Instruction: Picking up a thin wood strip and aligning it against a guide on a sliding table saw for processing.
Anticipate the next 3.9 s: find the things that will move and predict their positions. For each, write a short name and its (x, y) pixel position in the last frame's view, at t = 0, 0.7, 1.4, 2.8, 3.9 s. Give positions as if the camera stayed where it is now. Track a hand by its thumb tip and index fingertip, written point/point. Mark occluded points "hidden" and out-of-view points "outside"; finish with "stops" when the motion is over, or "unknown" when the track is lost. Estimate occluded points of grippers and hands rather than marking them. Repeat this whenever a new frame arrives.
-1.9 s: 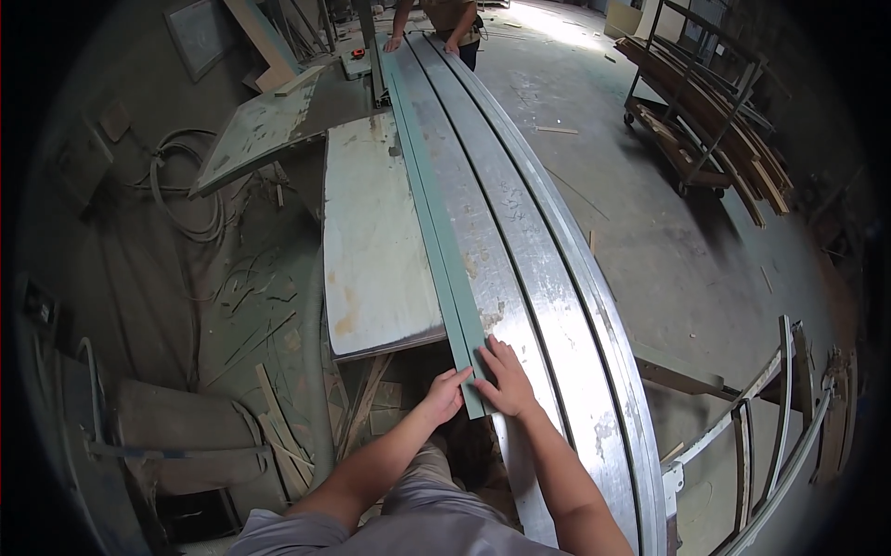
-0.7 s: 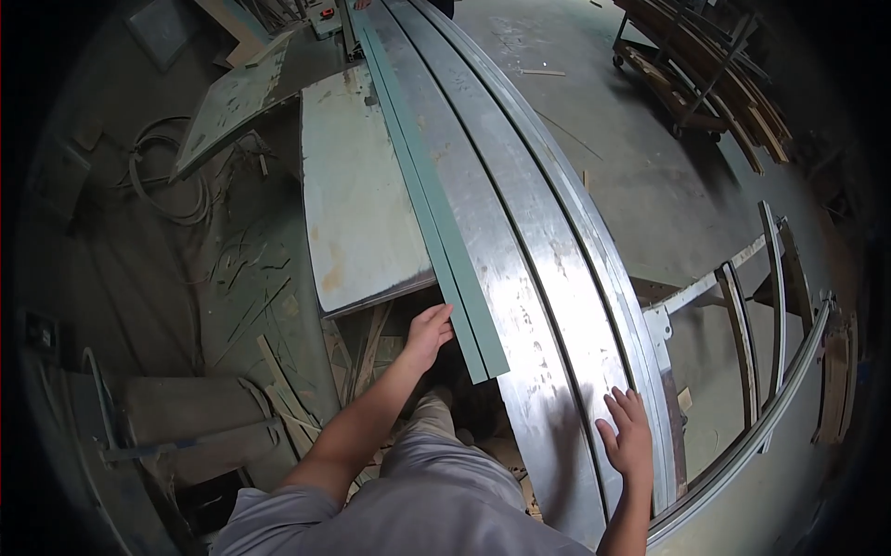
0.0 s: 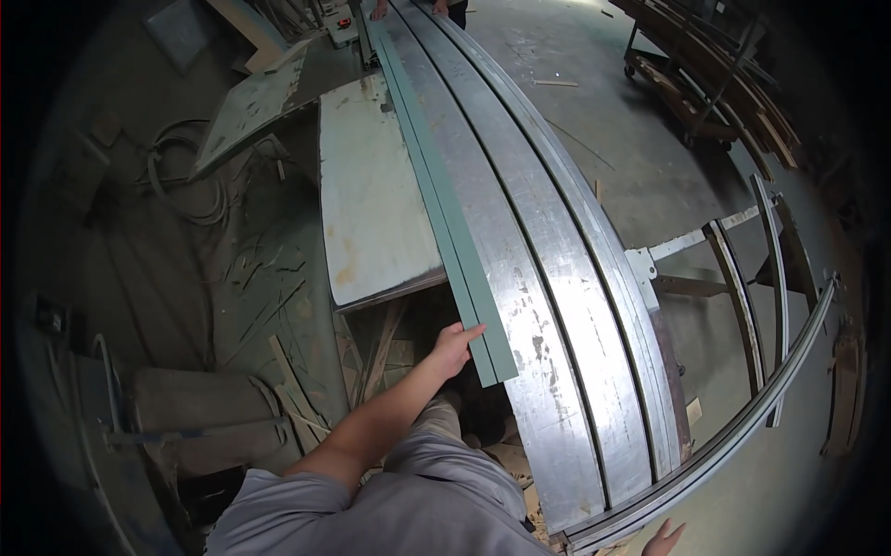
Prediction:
narrow green wood strip: (433, 215) (456, 271) (477, 351) (469, 326) (468, 339)
wider green wood strip: (452, 215) (478, 278) (504, 361) (495, 346) (492, 357)
metal sliding saw table with fence: (536, 250) (554, 292) (567, 318) (563, 298) (560, 297)
left hand: (482, 325)/(484, 324) (506, 402)/(508, 397) (523, 464)/(522, 455) (524, 474)/(525, 465) (527, 479)/(527, 469)
right hand: (668, 519)/(684, 520) (629, 503)/(631, 492) (625, 492)/(632, 477) (595, 500)/(612, 484) (597, 506)/(605, 494)

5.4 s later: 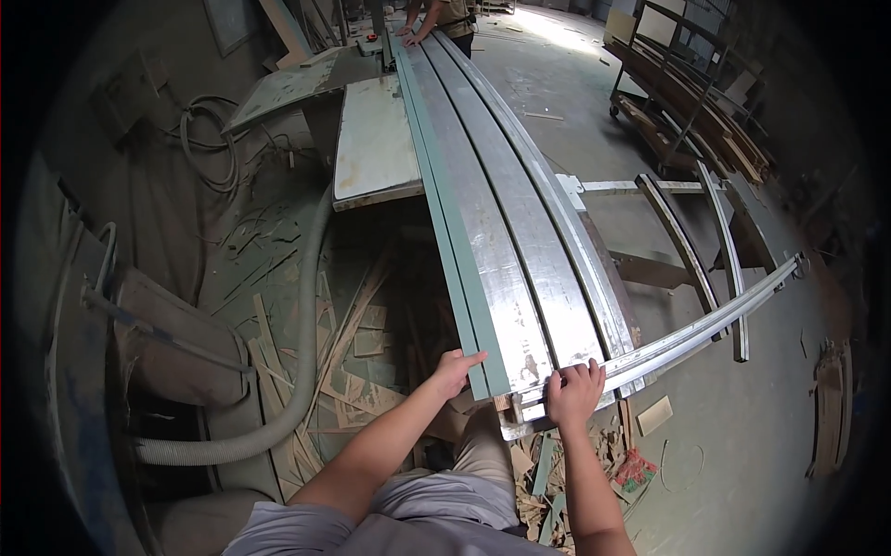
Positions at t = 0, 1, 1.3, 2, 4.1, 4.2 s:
narrow green wood strip: (436, 215) (439, 205) (447, 214) (455, 235) (475, 319) hidden
wider green wood strip: (451, 215) (524, 175) (558, 219) (596, 286) outside outside
metal sliding saw table with fence: (512, 215) (534, 193) (548, 209) (567, 237) (582, 333) (583, 335)
left hand: (486, 353)/(485, 352) (489, 356)/(486, 354) (495, 366)/(493, 363) (505, 386)/(502, 382) (534, 455)/(529, 449) unknown
right hand: (559, 375)/(562, 376) (564, 376)/(570, 376) (570, 386)/(575, 385) (580, 408)/(584, 407) (546, 479)/(567, 467) (547, 482)/(567, 469)

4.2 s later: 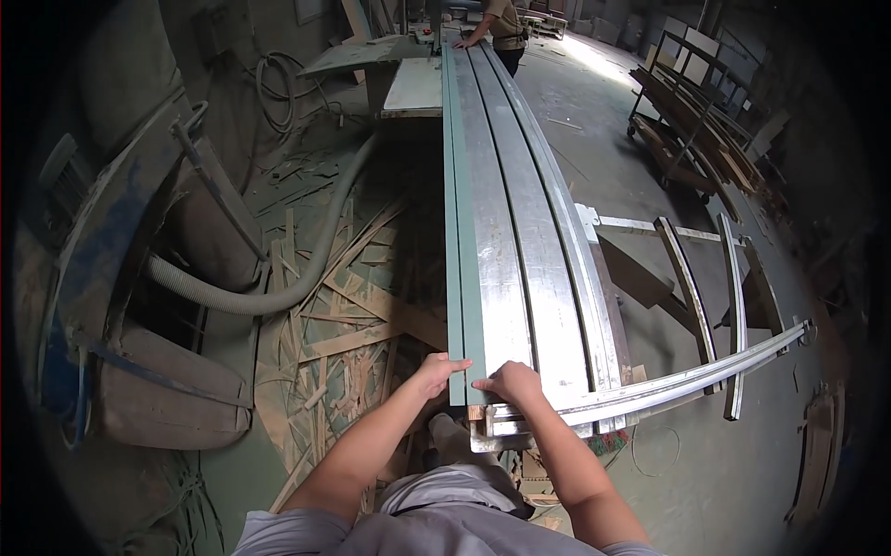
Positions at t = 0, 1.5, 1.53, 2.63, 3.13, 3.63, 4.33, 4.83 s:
narrow green wood strip: hidden (449, 241) (448, 240) (442, 268) (397, 322) (337, 407) (342, 446) (387, 459)
wider green wood strip: (465, 215) (478, 299) (477, 298) (541, 310) stops
metal sliding saw table with fence: (523, 220) (531, 249) (531, 248) (534, 257) (492, 83) stops
right hand: (475, 387)/(501, 389) (470, 427)/(499, 425) (470, 426)/(499, 424) (509, 396)/(519, 408) (452, 454)/(458, 449) (338, 474)/(327, 475) (355, 414)/(343, 417) (420, 411)/(399, 404)

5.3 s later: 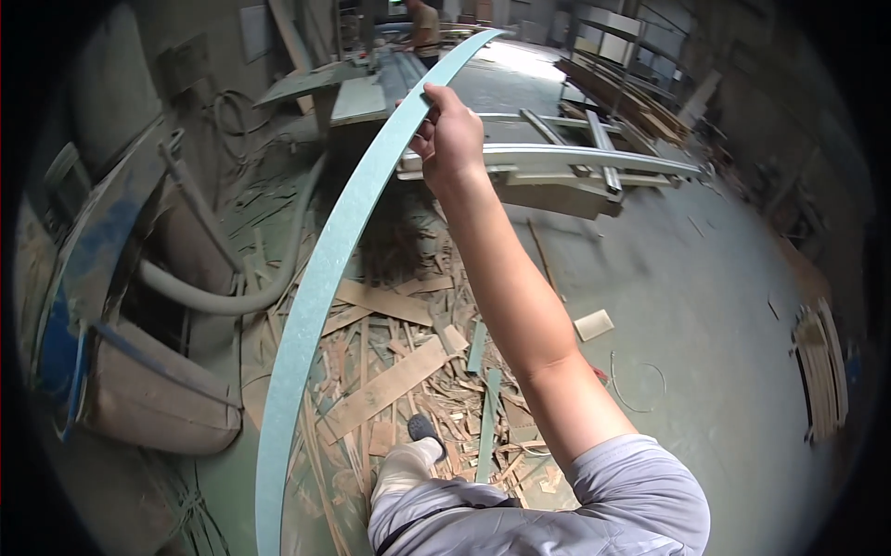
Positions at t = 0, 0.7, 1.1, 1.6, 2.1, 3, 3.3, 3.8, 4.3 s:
narrow green wood strip: (362, 188) (614, 280) (624, 319) (641, 301) (654, 264) (667, 209) (683, 207) (690, 186) (676, 167)
left hand: outside (372, 435)/(356, 398) (503, 356)/(490, 346) (560, 302)/(544, 291) (641, 226)/(631, 208) (694, 210)/(697, 206) (703, 207)/(705, 204) (704, 191)/(706, 189) (688, 170)/(690, 169)
right hand: (435, 85)/(420, 94) (567, 313)/(563, 314) (558, 330)/(558, 335) (649, 297)/(641, 294) (722, 335)/(712, 334) (726, 333)/(726, 342) (726, 330)/(725, 335) (733, 286)/(733, 288) (726, 251)/(726, 254)

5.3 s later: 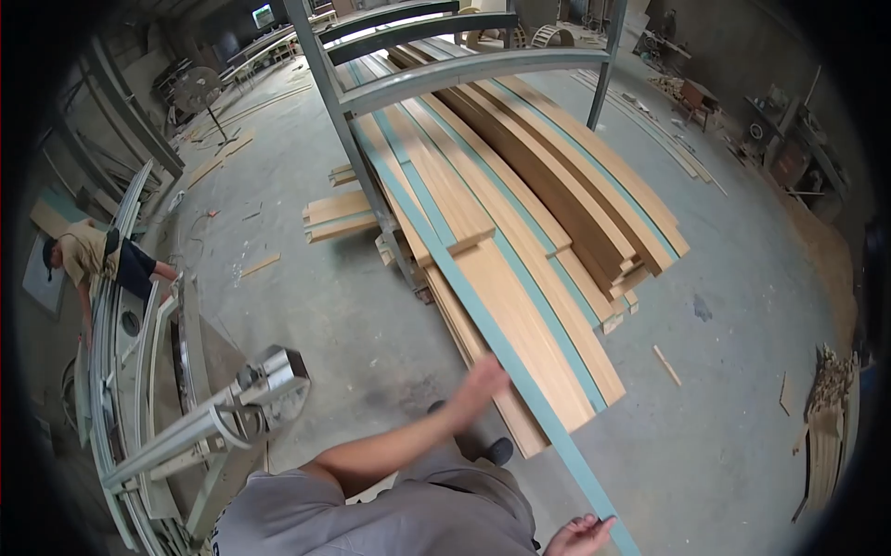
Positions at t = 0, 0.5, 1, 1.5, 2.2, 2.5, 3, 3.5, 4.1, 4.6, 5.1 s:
narrow green wood strip: (480, 317) (477, 298) (504, 272) (506, 275) (484, 266) (475, 261) (479, 249) (469, 280) (488, 304) (460, 249) (415, 177)
left hand: (502, 378)/(504, 364) (559, 433)/(568, 445) (555, 376)/(563, 382) (524, 296)/(529, 297) (477, 245)/(482, 246) (464, 235)/(470, 238) (465, 217)/(467, 222) (458, 281)/(454, 274) (469, 275)/(475, 281) (460, 338)/(456, 327) (375, 463)/(375, 463)
right hand: (615, 519)/(600, 518) (604, 525)/(609, 519) (602, 498)/(593, 484) (596, 481)/(623, 458) (583, 504)/(593, 483) (573, 490)/(582, 471) (554, 478)/(568, 458) (547, 455)/(560, 435) (568, 490)/(588, 462) (542, 411)/(549, 388) (496, 291)/(495, 267)

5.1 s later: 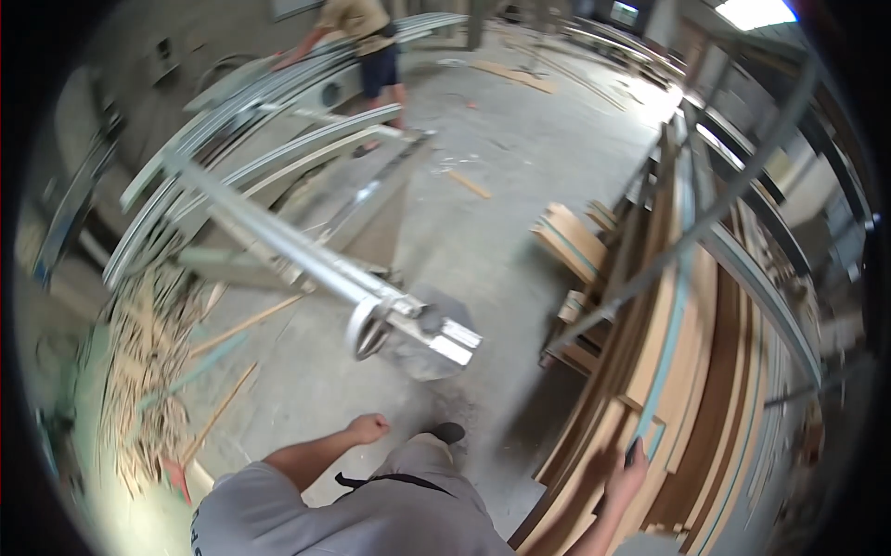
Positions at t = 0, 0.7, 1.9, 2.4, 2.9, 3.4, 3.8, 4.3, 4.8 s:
left hand: (389, 431)/(386, 428) (334, 507)/(334, 508) outside (218, 548)/(224, 549) (188, 523)/(192, 523) (122, 430)/(125, 431) (119, 407)/(121, 409) (105, 330)/(106, 330) (120, 226)/(122, 221)
right hand: (622, 456)/(638, 441) (635, 446)/(649, 434) (398, 504)/(388, 503) (218, 411)/(222, 411) (171, 424)/(180, 422) (175, 399)/(181, 401) (116, 322)/(121, 322) (99, 288)/(103, 290) (117, 234)/(120, 237)

